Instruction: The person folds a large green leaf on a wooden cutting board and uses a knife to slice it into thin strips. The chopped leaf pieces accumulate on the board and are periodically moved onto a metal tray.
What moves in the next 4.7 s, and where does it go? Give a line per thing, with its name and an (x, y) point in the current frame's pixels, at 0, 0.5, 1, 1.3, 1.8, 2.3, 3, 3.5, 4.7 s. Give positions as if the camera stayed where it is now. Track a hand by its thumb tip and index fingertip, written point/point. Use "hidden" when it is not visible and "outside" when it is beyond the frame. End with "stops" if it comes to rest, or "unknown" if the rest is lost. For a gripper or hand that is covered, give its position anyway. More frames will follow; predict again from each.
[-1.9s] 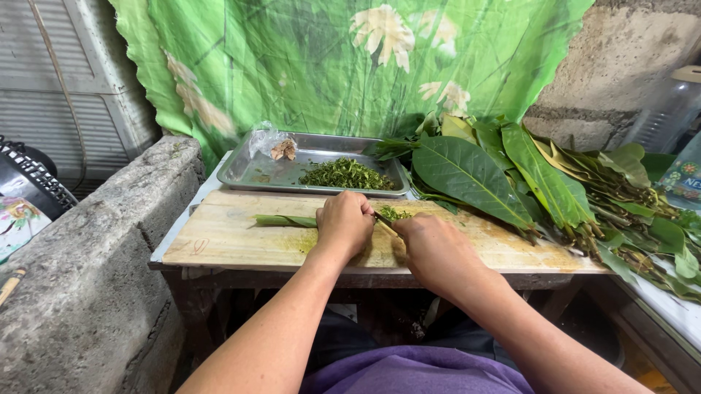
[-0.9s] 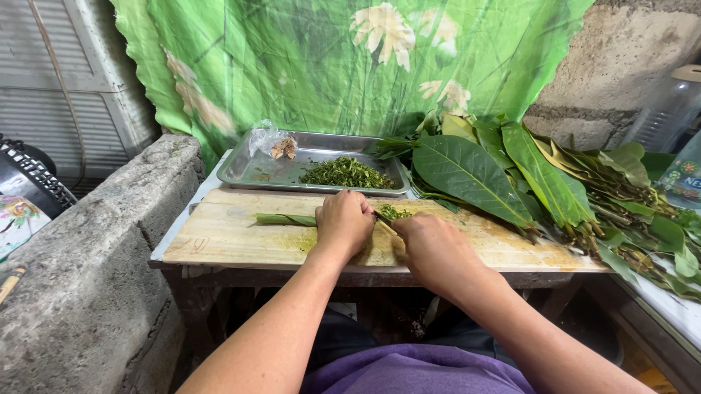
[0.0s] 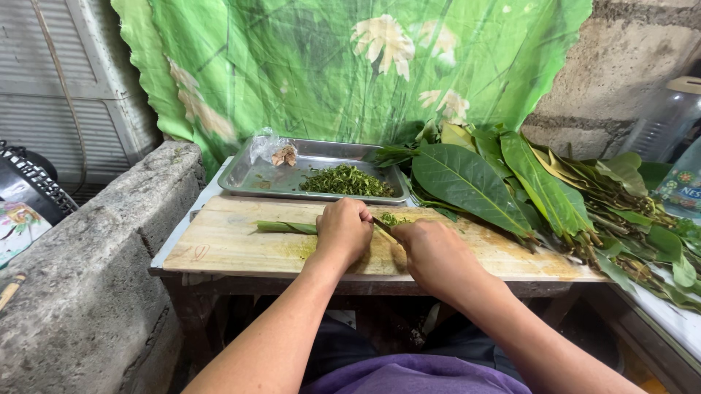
right hand: (410, 247)/(395, 235) (392, 243)/(386, 236) (399, 234)/(389, 222) (403, 243)/(392, 231) (403, 232)/(389, 222) (399, 252)/(392, 235) (403, 242)/(396, 229) (391, 245)/(391, 241) (391, 238)/(384, 229)

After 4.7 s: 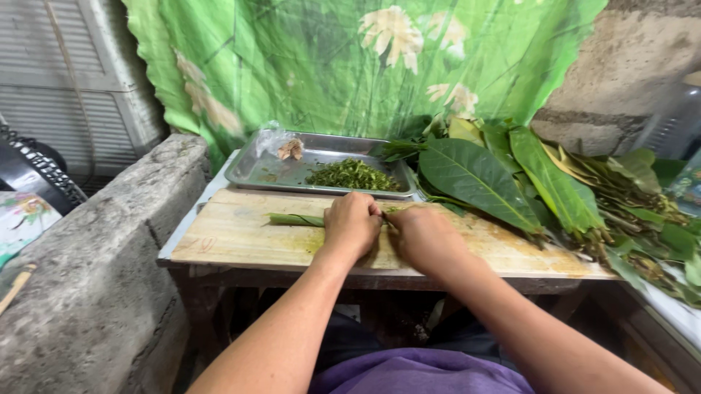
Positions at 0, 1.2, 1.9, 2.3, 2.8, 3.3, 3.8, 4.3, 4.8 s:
right hand: (396, 232)/(389, 223) (405, 233)/(397, 227) (397, 245)/(397, 241) (399, 236)/(399, 229) (406, 245)/(394, 230) (399, 233)/(390, 220) (409, 243)/(396, 229) (393, 235)/(389, 227) (412, 240)/(397, 228)

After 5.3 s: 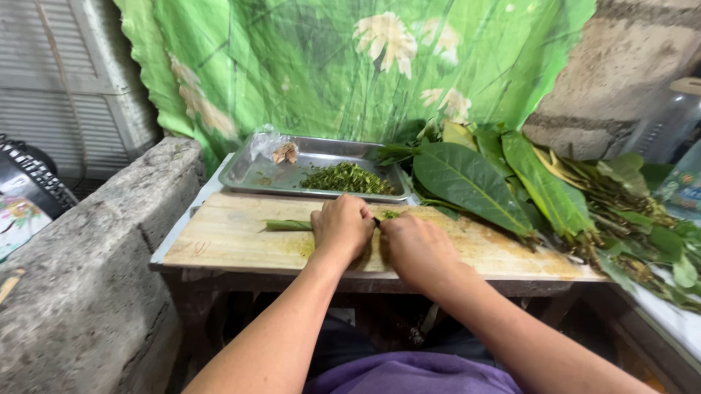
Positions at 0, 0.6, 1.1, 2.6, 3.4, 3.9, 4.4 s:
right hand: (390, 242)/(389, 241) (407, 238)/(395, 230) (393, 236)/(391, 232) (395, 241)/(393, 238) (404, 237)/(393, 226) (392, 235)/(385, 228) (407, 236)/(391, 223)

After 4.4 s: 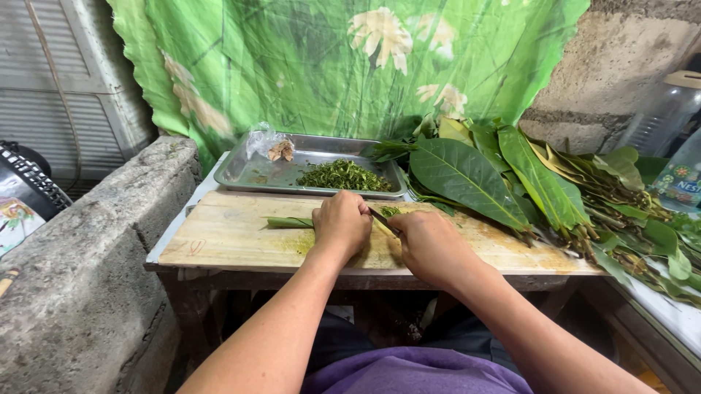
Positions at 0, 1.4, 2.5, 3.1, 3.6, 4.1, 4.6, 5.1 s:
right hand: (402, 234)/(387, 222) (401, 248)/(391, 233) (404, 249)/(392, 225) (392, 232)/(384, 222) (401, 246)/(388, 228) (398, 230)/(385, 219) (405, 243)/(389, 226) (397, 229)/(385, 221)

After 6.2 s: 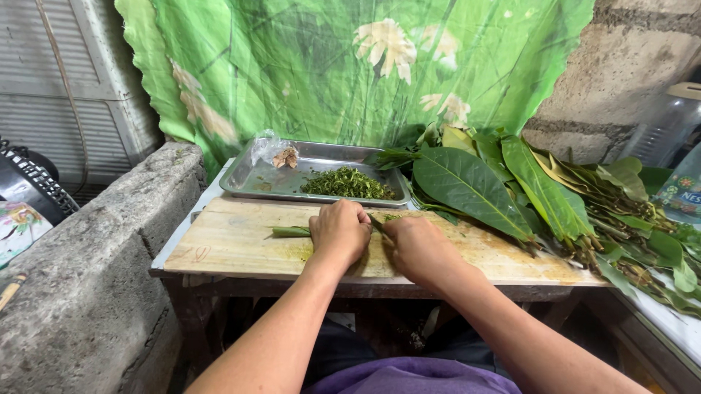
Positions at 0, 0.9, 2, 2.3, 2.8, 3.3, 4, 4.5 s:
right hand: (391, 242)/(384, 232) (387, 248)/(381, 240) (387, 247)/(382, 241) (399, 244)/(392, 234) (405, 255)/(390, 236) (396, 238)/(391, 228) (398, 254)/(390, 241) (396, 244)/(397, 236)

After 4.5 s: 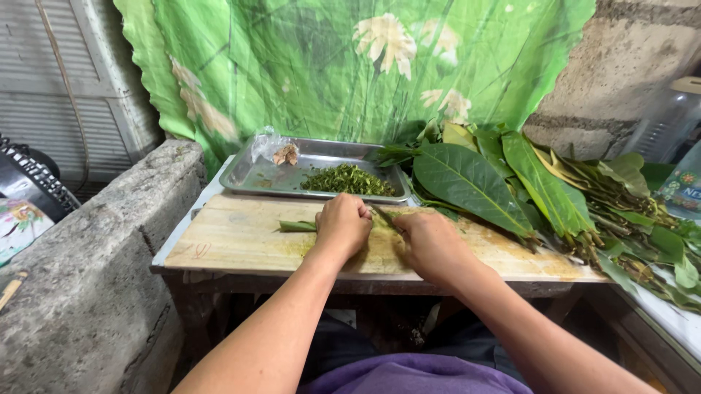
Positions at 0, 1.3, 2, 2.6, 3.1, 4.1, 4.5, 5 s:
small knife: (387, 218) (379, 224) stops
right hand: (395, 241)/(396, 233) (405, 246)/(389, 233) (387, 240)/(383, 236) (407, 243)/(391, 233) (392, 250)/(389, 246) (393, 250)/(389, 242) (393, 239)/(384, 228) (407, 246)/(388, 231)

